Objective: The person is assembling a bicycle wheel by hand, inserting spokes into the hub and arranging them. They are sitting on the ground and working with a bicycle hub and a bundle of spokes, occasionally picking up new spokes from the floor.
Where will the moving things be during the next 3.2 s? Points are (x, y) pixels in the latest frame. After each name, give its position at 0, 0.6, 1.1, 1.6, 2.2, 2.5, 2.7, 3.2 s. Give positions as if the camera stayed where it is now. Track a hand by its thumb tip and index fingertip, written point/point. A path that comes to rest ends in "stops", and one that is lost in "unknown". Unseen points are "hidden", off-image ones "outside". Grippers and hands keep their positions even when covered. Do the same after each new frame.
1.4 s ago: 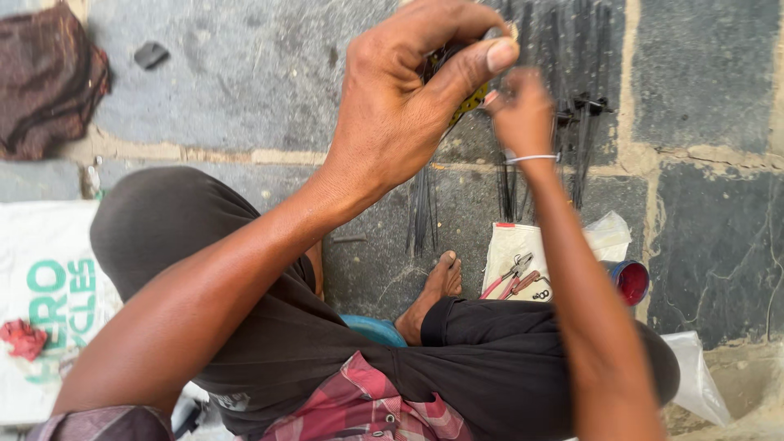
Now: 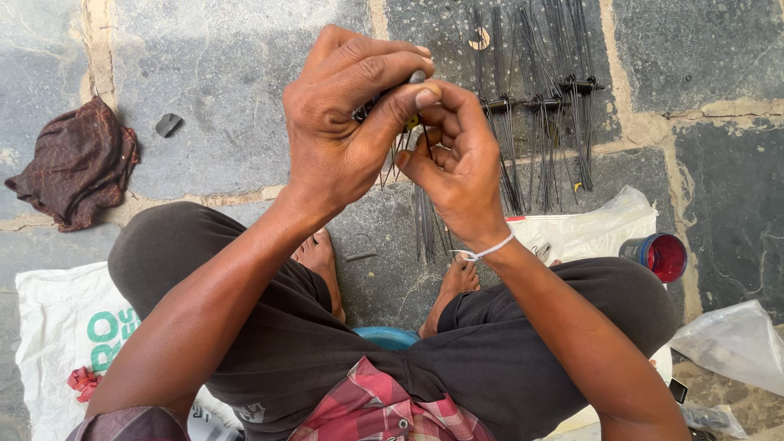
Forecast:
black bicycle hub with spokes: (394, 113) (365, 83) (382, 135) (374, 165) (369, 159) (373, 162) (379, 164) (405, 181)
left hand: (429, 87)/(425, 69) (369, 27)/(362, 14) (349, 38)/outside (288, 5)/(344, 35) outside/(321, 54) (257, 6)/(341, 67) (289, 15)/(362, 73) (392, 67)/(411, 114)
right hand: (400, 149)/(423, 91) (436, 177)/(439, 146) (507, 35)/(542, 14) (595, 16)/outside (415, 174)/(406, 145) (437, 156)/(425, 143) (441, 152)/(430, 132) (489, 137)/(486, 90)

